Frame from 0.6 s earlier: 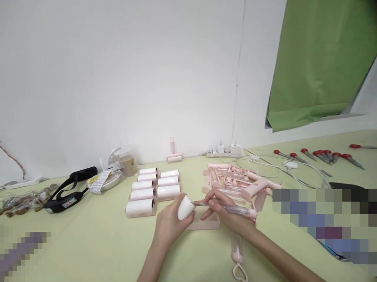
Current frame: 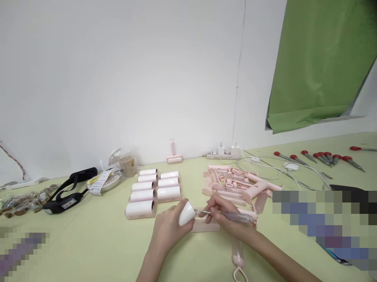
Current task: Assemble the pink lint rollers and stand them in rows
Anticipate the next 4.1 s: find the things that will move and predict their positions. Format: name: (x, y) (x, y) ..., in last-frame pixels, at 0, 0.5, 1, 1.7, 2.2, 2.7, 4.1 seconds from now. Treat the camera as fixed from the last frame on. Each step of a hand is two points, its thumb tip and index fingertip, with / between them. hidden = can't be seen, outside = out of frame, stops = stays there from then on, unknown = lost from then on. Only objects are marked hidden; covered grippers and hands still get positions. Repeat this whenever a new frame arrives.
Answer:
white lint roll: (187, 213) (185, 207) (201, 191) (194, 190) (196, 194) (165, 179) (166, 169)
clear pink roller cover: (203, 223) (203, 223) (203, 223) (203, 223) (203, 223) (203, 223) (167, 172)
clear-handled screwdriver: (229, 215) (230, 201) (208, 171) hidden hidden (201, 198) hidden
left hand: (189, 219)/(189, 204) (189, 214)/(186, 197) (207, 192)/(202, 183) (200, 191)/(195, 184) (203, 194)/(197, 182) (169, 178)/(156, 171) (199, 234)/(199, 224)
right hand: (209, 209)/(210, 213) (214, 195)/(216, 198) (209, 197)/(213, 181) (198, 199)/(197, 171) (198, 183)/(188, 178) (201, 190)/(196, 188) (163, 165)/(164, 163)

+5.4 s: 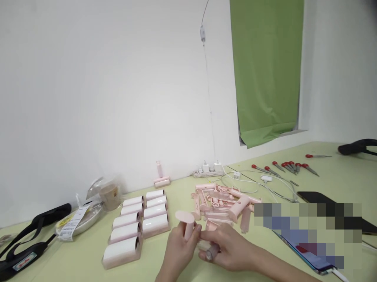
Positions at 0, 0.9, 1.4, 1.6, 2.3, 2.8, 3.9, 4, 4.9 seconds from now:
clear-handled screwdriver: (207, 251) (210, 229) (212, 216) (211, 221) (194, 241) (220, 204) hidden hidden (187, 232)
clear roller handle with pink heart loop: (201, 246) (183, 253) (173, 257) (182, 269) (190, 268) (185, 246) hidden hidden hidden
pink roller frame: (188, 227) (222, 235) (222, 235) (222, 235) (222, 235) (222, 235) hidden hidden hidden
pink roller frame: (161, 180) (161, 180) (161, 180) (161, 180) (161, 180) (161, 180) (161, 180) (161, 181) (185, 258)
white lint roll: (162, 184) (162, 184) (162, 184) (162, 184) (162, 184) (162, 184) (162, 184) (161, 185) (190, 270)
left hand: (198, 223)/(196, 226) (222, 193)/(217, 186) (184, 229)/(181, 244) (196, 241)/(192, 260) (205, 265)/(196, 275) (190, 251)/(189, 246) unknown

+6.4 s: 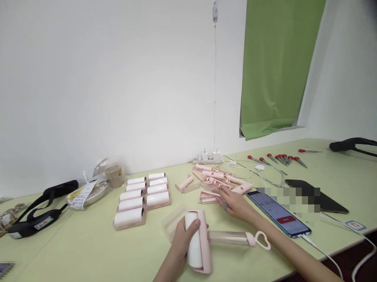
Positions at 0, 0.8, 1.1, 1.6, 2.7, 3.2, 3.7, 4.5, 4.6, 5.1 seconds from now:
clear-handled screwdriver: hidden (245, 225) (238, 214) hidden (247, 225) (235, 222) (211, 180) (202, 207) stops
pink roller frame: (204, 241) (218, 246) (213, 246) (217, 243) (217, 239) (217, 219) (206, 188) hidden hidden hidden
white lint roll: (194, 240) (207, 244) (203, 245) (205, 244) (209, 238) (208, 210) (193, 187) (167, 208) (168, 208) (161, 217)
left hand: (199, 216)/(201, 220) (214, 223)/(211, 220) (209, 223)/(203, 220) (213, 229)/(209, 223) (216, 220)/(213, 216) (217, 199)/(211, 193) (196, 176)/(189, 177) (170, 210)/(169, 202) (170, 211)/(169, 202) (166, 223)/(163, 210)
right hand: (218, 198)/(211, 191) (232, 216)/(227, 221) (228, 219)/(227, 219) (209, 181)/(209, 181) (230, 217)/(230, 230) (223, 205)/(213, 201) (209, 180)/(205, 180) (190, 201)/(187, 206) (190, 203)/(186, 208) (190, 203)/(189, 209)

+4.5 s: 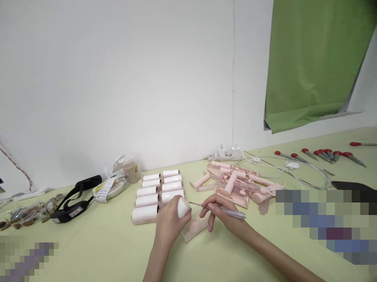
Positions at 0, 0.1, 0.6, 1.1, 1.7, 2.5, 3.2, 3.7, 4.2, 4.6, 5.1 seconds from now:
clear-handled screwdriver: (223, 211) (222, 211) (222, 210) (248, 187) (244, 196) (240, 208) (231, 214) (236, 210) (237, 216) (234, 204) (217, 186)
white lint roll: (182, 208) (183, 208) (177, 216) (199, 214) (175, 201) (172, 202) stops
clear pink roller cover: (195, 227) (195, 227) (195, 227) (207, 221) (182, 210) (176, 210) stops
pink roller frame: hidden hidden hidden hidden (230, 179) (196, 218) (210, 199) stops
clear roller handle with pink cap: hidden hidden hidden hidden hidden hidden (212, 205) (206, 219) (219, 221) (222, 214) (216, 201)
left hand: (186, 209)/(184, 201) (186, 211)/(184, 201) (182, 223)/(178, 208) (201, 219)/(198, 202) (175, 208)/(180, 193) (207, 220)/(207, 207) (210, 195)/(217, 197) (209, 202)/(213, 205) (225, 229)/(214, 229) (229, 216)/(229, 222) (222, 204)/(218, 203)
right hand: (208, 203)/(204, 207) (208, 205)/(204, 209) (208, 205)/(207, 211) (232, 177)/(226, 178) (245, 183)/(235, 177) (223, 211)/(219, 214) (212, 212)/(206, 200) (218, 199)/(212, 207) (223, 208)/(227, 218) (228, 198)/(230, 206) (216, 187)/(224, 195)

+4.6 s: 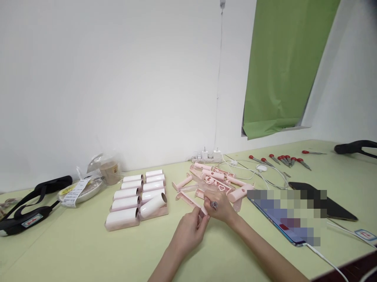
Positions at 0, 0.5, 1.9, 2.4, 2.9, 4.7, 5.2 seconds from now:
clear-handled screwdriver: (213, 204) (198, 188) hidden hidden hidden hidden hidden
clear roller handle with pink cap: (201, 215) (197, 203) (195, 254) (200, 211) hidden (200, 197) (200, 197)
left hand: (208, 217)/(207, 223) (202, 205)/(199, 205) (188, 240)/(185, 249) (206, 228)/(196, 204) (217, 200)/(201, 180) (150, 215)/(138, 206) (137, 222)/(103, 220)
right hand: (208, 199)/(209, 207) (198, 189)/(205, 196) unknown

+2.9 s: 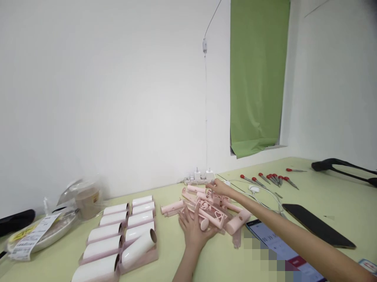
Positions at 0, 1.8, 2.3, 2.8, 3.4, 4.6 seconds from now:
white lint roll: (95, 271) (94, 272) (99, 270) (94, 277) (191, 238) (192, 258)
clear pink roller cover: hidden hidden outside outside (186, 260) (184, 261)
left hand: (214, 231)/(195, 207) (134, 266)/(119, 253) (115, 277)/(67, 281) outside/(63, 280) (191, 262)/(190, 209) (179, 265)/(183, 253)

